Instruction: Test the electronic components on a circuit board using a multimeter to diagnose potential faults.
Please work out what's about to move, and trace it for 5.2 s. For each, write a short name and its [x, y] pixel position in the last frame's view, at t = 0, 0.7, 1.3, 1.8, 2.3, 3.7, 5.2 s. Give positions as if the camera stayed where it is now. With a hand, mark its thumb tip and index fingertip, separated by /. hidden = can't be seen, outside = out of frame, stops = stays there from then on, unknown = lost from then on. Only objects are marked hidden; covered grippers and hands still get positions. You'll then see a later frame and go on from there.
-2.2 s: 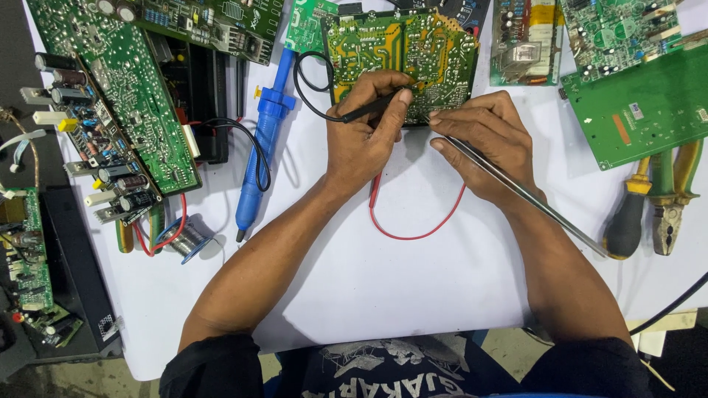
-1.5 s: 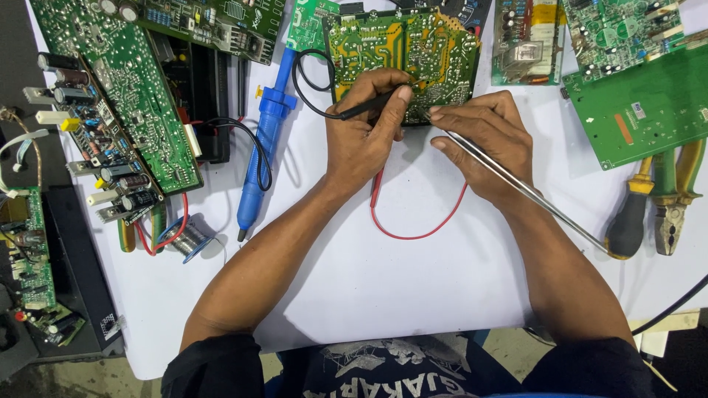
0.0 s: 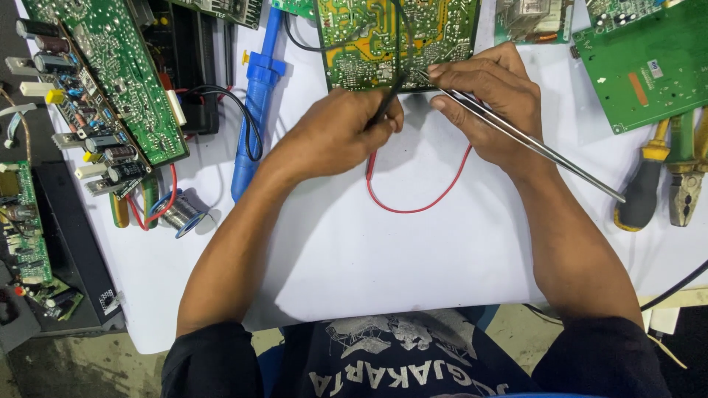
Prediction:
black multimeter probe: [385, 104] [412, 115] [380, 94] [329, 51] [286, 63] [340, 84] [342, 87]
long metal tweezers: [529, 142] [521, 150] [509, 152] [511, 152] [511, 153] [517, 169] [503, 159]
left hand: [383, 126]/[393, 129] [401, 149]/[387, 139] [399, 129]/[400, 131] [358, 63]/[357, 100] [290, 50]/[341, 55] [386, 72]/[382, 72] [387, 76]/[388, 71]
right hand: [429, 98]/[437, 84] [426, 104]/[432, 86] [424, 103]/[426, 87] [428, 99]/[432, 84] [438, 97]/[443, 78] [437, 103]/[438, 98] [445, 97]/[451, 76]

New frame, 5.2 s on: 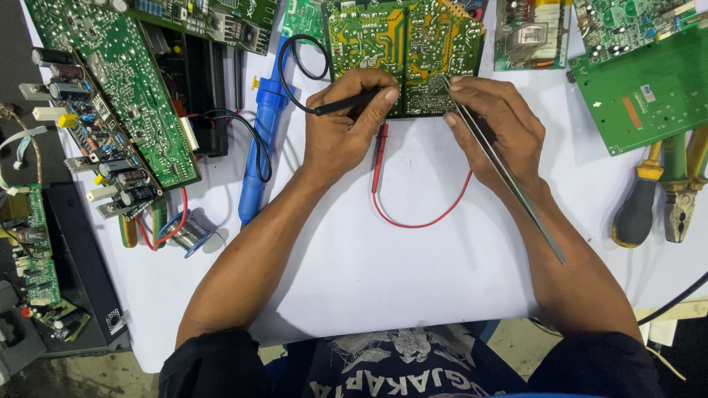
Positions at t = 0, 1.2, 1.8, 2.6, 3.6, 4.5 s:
black multimeter probe: [348, 103] [350, 103] [351, 103] [347, 99] [370, 59] [392, 96]
red multimeter probe: [379, 157] [379, 157] [379, 157] [379, 157] [488, 103] [479, 91]
long metal tweezers: [506, 172] [514, 181] [518, 179] [548, 149] hidden hidden
left hand: [393, 92]/[393, 87] [396, 95]/[393, 89] [394, 94]/[393, 90] [388, 88]/[387, 77] [418, 53]/[405, 42] [430, 86]/[426, 81]
right hand: [448, 113]/[454, 93] [439, 118]/[442, 104] [431, 126]/[432, 115] [542, 185]/[567, 177] [502, 94]/[498, 80] [466, 96]/[473, 85]

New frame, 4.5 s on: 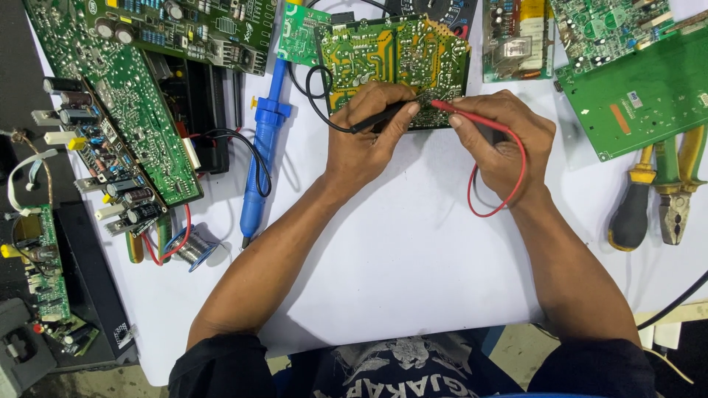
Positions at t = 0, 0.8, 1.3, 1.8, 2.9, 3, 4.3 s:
red multimeter probe: [459, 113] [458, 128] [459, 124] [457, 128] [460, 124] [460, 124] [462, 131]
right hand: [451, 115]/[457, 104] [445, 120]/[447, 119] stops

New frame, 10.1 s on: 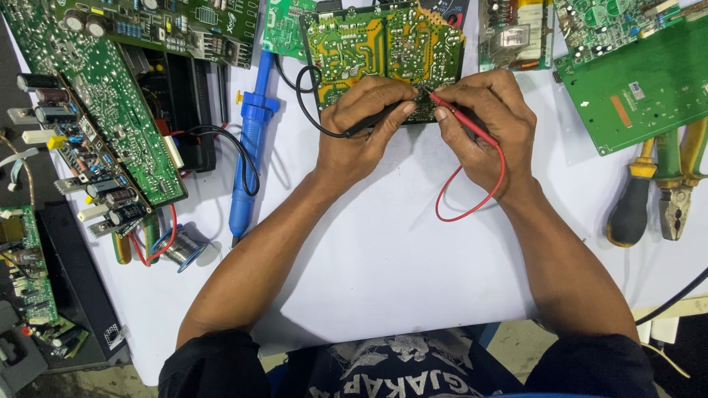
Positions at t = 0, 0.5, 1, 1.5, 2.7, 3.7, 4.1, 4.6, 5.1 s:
left hand: [412, 107]/[413, 96] [414, 110]/[415, 99] [408, 110]/[412, 99] [411, 111]/[412, 102] [417, 105]/[417, 92] [406, 107]/[410, 100] [404, 98]/[411, 100] [403, 96]/[408, 102] [402, 105]/[404, 107]
right hand: [440, 104]/[437, 91] [443, 105]/[444, 89] [441, 107]/[440, 94] [442, 109]/[442, 96] [440, 110]/[440, 94] [435, 112]/[437, 91] [434, 112]/[431, 93] [432, 112]/[431, 92] [430, 119]/[427, 105]

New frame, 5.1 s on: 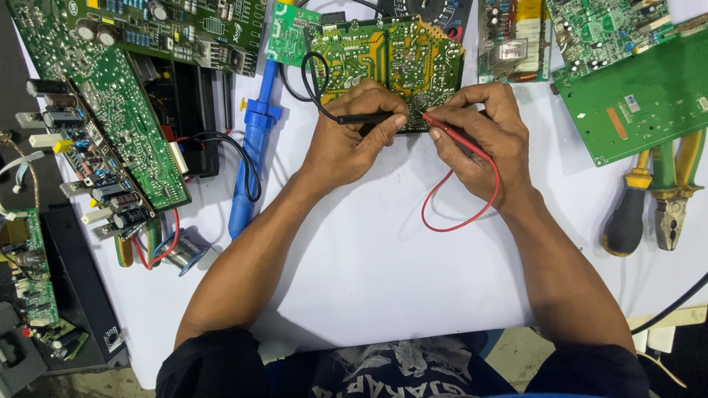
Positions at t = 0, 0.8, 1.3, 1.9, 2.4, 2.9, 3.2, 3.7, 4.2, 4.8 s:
black multimeter probe: [367, 118] [367, 120] [365, 120] [368, 123] [380, 132] [377, 130] stops
red multimeter probe: [454, 134] [454, 135] [450, 137] [455, 139] [463, 131] [468, 132] [466, 130] [467, 125] stops
left hand: [404, 113]/[407, 115] [404, 115]/[405, 117] [403, 115]/[405, 117] [406, 113]/[409, 98] [412, 123]/[415, 112] [411, 122]/[415, 107] [410, 122]/[414, 110] [409, 121]/[413, 105] [410, 114]/[419, 104] [410, 112]/[418, 102]
right hand: [432, 127]/[429, 113] [432, 128]/[430, 114] [427, 129]/[423, 117] [433, 128]/[433, 118] [442, 121]/[443, 103] [446, 121]/[446, 106] [444, 121]/[444, 106] [446, 117]/[445, 98] stops

